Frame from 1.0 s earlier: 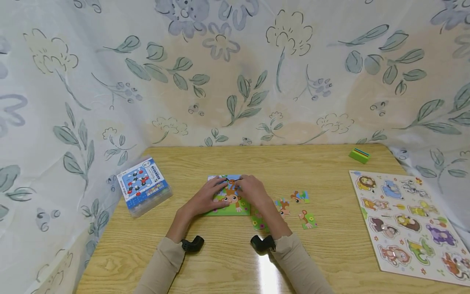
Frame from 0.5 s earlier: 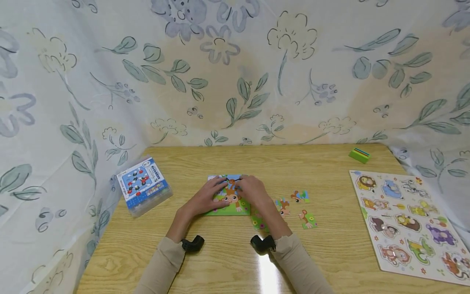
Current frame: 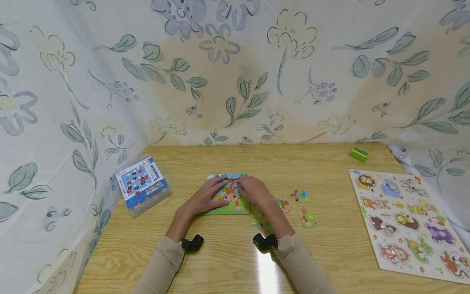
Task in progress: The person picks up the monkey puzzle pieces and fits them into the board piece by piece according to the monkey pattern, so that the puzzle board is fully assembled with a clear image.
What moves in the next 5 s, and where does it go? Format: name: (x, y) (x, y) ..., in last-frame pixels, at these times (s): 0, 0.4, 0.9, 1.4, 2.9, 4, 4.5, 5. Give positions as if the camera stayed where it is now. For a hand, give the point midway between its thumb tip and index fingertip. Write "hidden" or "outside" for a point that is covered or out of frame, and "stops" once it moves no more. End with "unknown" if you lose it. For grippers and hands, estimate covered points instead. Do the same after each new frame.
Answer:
right hand: (238, 188) (239, 187) (240, 188) (241, 187) (267, 205) stops

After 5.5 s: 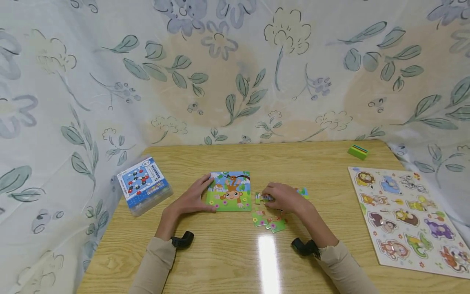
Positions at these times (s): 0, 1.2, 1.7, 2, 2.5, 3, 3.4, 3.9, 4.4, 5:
puzzle piece with small house and grass: (257, 198) (256, 197) (229, 189) (220, 190) (216, 190) stops
right hand: (265, 202) (262, 201) (235, 196) (224, 196) (219, 192) stops

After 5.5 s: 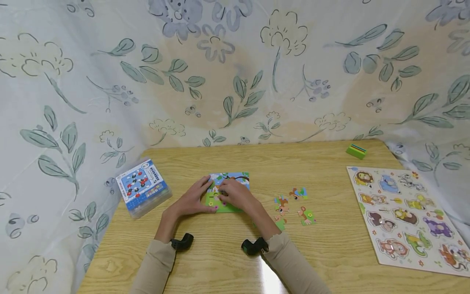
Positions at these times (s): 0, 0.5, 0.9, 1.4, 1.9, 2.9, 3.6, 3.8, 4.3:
right hand: (219, 196) (219, 196) (219, 197) (216, 196) (216, 196) (236, 194) (280, 193) (290, 192) (298, 193)

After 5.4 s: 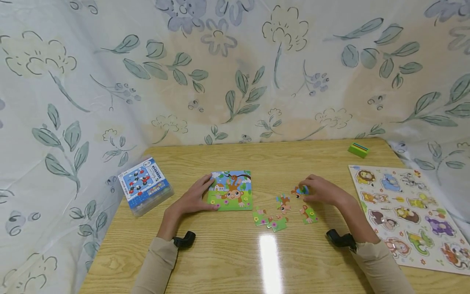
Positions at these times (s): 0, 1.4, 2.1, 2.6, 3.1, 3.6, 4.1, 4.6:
puzzle piece with part of monkey's face and greenery: (283, 203) (282, 202) (281, 201) (276, 197) (248, 189) (231, 186) stops
right hand: (302, 194) (286, 206) (286, 206) (280, 200) (251, 193) (233, 192) stops

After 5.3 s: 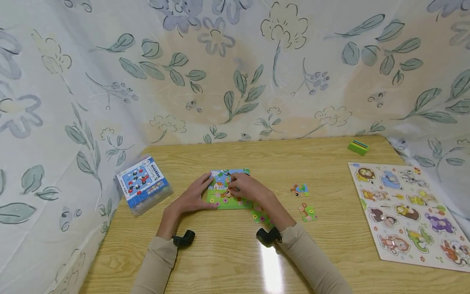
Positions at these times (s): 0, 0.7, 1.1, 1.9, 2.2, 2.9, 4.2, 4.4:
right hand: (232, 194) (232, 194) (231, 193) (232, 194) (232, 193) (262, 186) (301, 195) (302, 195)

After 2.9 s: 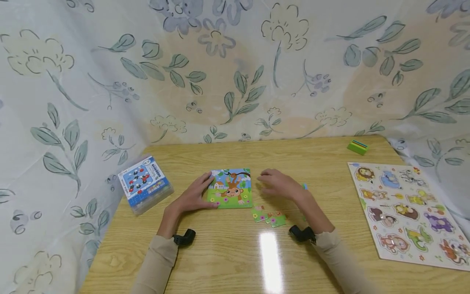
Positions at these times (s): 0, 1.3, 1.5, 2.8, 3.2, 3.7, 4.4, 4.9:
puzzle piece with monkey's eye, ear and blue sky: (304, 187) (299, 193) (299, 193) (299, 194) (299, 193) (299, 192) (295, 192) (272, 193)
right hand: (261, 186) (300, 195) (302, 195) (303, 198) (304, 196) (302, 192) (296, 191) (275, 188)

